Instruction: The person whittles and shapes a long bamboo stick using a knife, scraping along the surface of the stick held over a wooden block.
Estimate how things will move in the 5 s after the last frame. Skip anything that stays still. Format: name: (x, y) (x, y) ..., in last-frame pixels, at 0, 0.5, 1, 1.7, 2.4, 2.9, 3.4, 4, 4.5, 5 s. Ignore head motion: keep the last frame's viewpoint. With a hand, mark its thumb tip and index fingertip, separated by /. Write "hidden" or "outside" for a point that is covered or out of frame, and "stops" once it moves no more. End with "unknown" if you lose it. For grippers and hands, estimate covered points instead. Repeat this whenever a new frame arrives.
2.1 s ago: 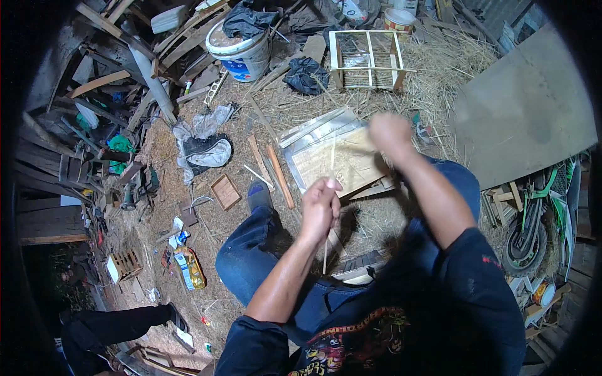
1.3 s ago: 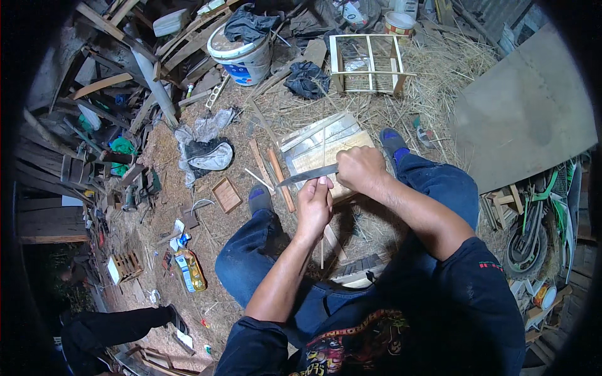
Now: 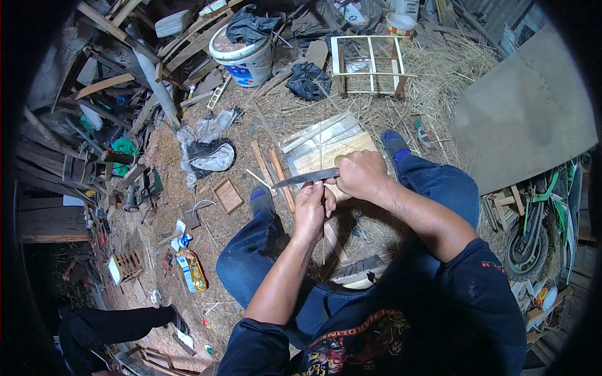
knife with black handle: (315, 176) (313, 176) (318, 172) (314, 177) (320, 170) (321, 163) (312, 181) (320, 168) (349, 117) (315, 172)
left hand: (318, 177)/(332, 181) (319, 177)/(329, 183) (320, 175)/(328, 186) (312, 179)/(321, 186) (315, 178)/(324, 187) (313, 182)/(325, 189) (319, 181)/(330, 186) (325, 180)/(333, 185) (317, 180)/(328, 187) (318, 178)/(327, 186)
right hand: (332, 177)/(347, 171) (330, 178)/(344, 171) (344, 164)/(348, 164) (340, 171)/(345, 169) (348, 162)/(351, 162) (348, 160)/(352, 160) (338, 175)/(344, 172) (348, 162)/(352, 161) (371, 130)/(375, 131) (342, 172)/(345, 170)

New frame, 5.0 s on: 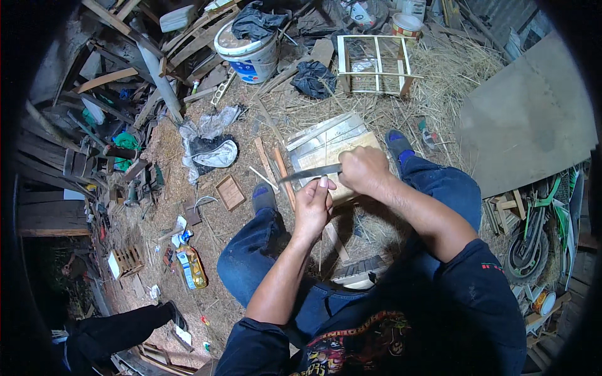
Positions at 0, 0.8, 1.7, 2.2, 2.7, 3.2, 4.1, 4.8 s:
knife with black handle: (320, 171) (316, 179) (315, 177) (352, 121) (316, 179) (319, 180) stops
right hand: (347, 172)/(351, 170) (339, 179)/(349, 177) (338, 177)/(348, 175) (374, 135)/(376, 140) (345, 178)/(349, 178) (348, 178)/(353, 178) (346, 178)/(351, 177) (349, 173)/(353, 173)

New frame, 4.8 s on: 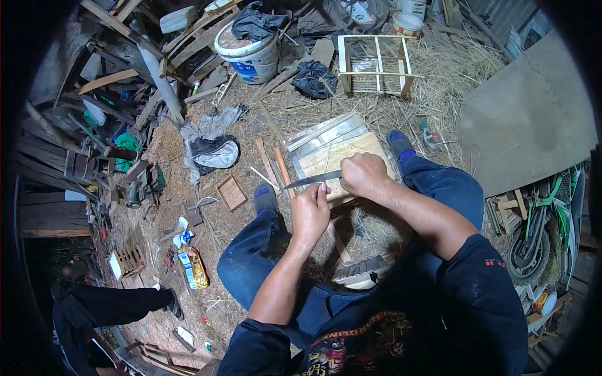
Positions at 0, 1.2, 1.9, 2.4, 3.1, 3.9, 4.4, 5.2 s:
thin bamboo stick: (321, 206) (318, 206) (320, 207) (312, 195) (326, 195) (308, 185) (311, 193) (311, 195)
knife with black handle: (322, 178) (329, 162) (323, 171) (344, 133) (348, 91) (302, 159) (300, 170) (301, 158)
left hand: (324, 184)/(326, 190) (321, 183)/(327, 193) (323, 185)/(325, 193) (313, 177)/(324, 177) (329, 172)/(342, 176) (299, 162)/(314, 168) (305, 171)/(312, 180) (301, 172)/(313, 181)
right hand: (350, 173)/(354, 173) (360, 162)/(363, 162) (354, 168)/(357, 168) (340, 145)/(355, 142) (333, 126)/(330, 140) (322, 162)/(336, 154) (319, 167)/(334, 159) (321, 156)/(339, 155)

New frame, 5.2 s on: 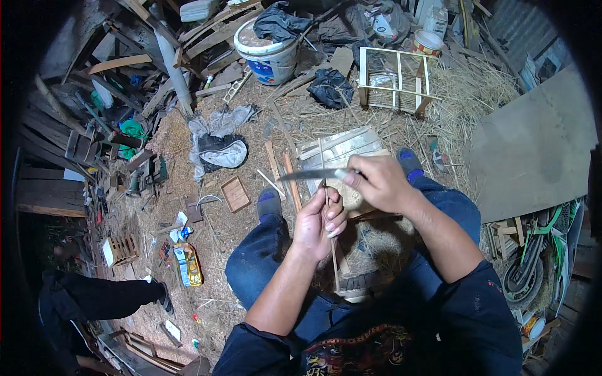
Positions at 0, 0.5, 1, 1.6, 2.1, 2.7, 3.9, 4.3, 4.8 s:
thin bamboo stick: (328, 212) (332, 207) (330, 204) (325, 207) (317, 220) (318, 224) (319, 221) (316, 222) (320, 226)
knife with black handle: (322, 174) (320, 187) (323, 181) (324, 184) (342, 148) (352, 128) (318, 192) (331, 172) (358, 127)
left hand: (319, 188)/(332, 199) (325, 188)/(334, 203) (334, 190)/(344, 198) (330, 192)/(334, 194) (327, 195)/(333, 202) (330, 197)/(334, 203) (328, 194)/(336, 200) (326, 197)/(334, 204) (330, 203)/(336, 213)
right hand: (344, 175)/(360, 174) (341, 188)/(354, 180) (345, 186)/(358, 178) (344, 188)/(359, 178) (360, 156)/(372, 161) (366, 147)/(380, 149) (339, 191)/(353, 186) (349, 175)/(364, 175) (372, 139)/(385, 147)

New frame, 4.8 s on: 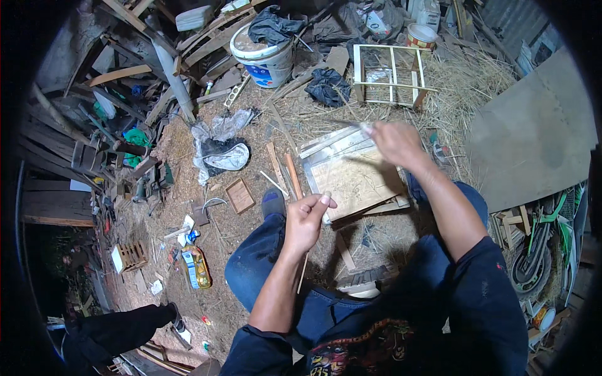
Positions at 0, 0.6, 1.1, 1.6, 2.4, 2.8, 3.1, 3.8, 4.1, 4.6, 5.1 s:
knife with black handle: (352, 123) (329, 163) (315, 185) (313, 182) (316, 183) (348, 129) (315, 176) (334, 147) (317, 178) (334, 148) (343, 146)
left hand: (326, 197)/(333, 208) (321, 190)/(325, 197) (324, 190)/(327, 193) (322, 188)/(325, 196) (321, 189)/(329, 204) (321, 193)/(326, 212) (319, 188)/(324, 205) (312, 189)/(318, 206) (322, 193)/(326, 206) (317, 192)/(326, 209) (320, 191)/(326, 211)
right hand: (366, 134)/(379, 141) (342, 166)/(357, 166) (331, 188)/(346, 185) (335, 181)/(350, 179) (335, 180)/(349, 179) (363, 138)/(375, 145) (336, 176)/(349, 174) (353, 152)/(364, 155) (334, 178)/(346, 173) (351, 154)/(361, 158) (355, 156)/(369, 158)

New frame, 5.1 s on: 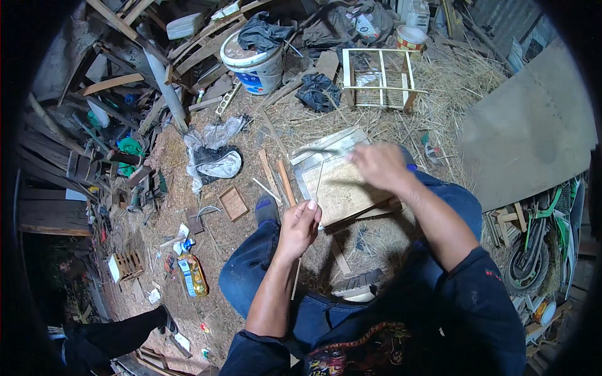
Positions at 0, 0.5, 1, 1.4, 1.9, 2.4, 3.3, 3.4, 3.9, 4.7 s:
thin bamboo stick: (307, 229) (308, 224) (308, 224) (309, 223) (310, 227) (308, 227) (307, 229) (308, 230) (309, 231) (317, 204)
knife with black handle: (333, 151) (309, 193) (310, 179) (316, 171) (307, 194) (328, 149) (306, 189) (306, 193) (310, 185) (317, 166)
left hand: (310, 198)/(317, 217) (313, 197)/(320, 213) (313, 195)/(321, 207) (318, 197)/(322, 212) (318, 198)/(323, 207) (316, 199)/(318, 206) (312, 198)/(321, 209) (313, 198)/(323, 212) (315, 198)/(325, 211) (316, 194)/(329, 205)
right hand: (345, 161)/(359, 162) (326, 193)/(340, 187) (332, 178)/(346, 176) (337, 170)/(349, 169) (325, 195)/(338, 190) (346, 156)/(360, 159) (327, 188)/(341, 187) (325, 192)/(339, 190) (332, 181)/(344, 179) (335, 172)/(346, 174)

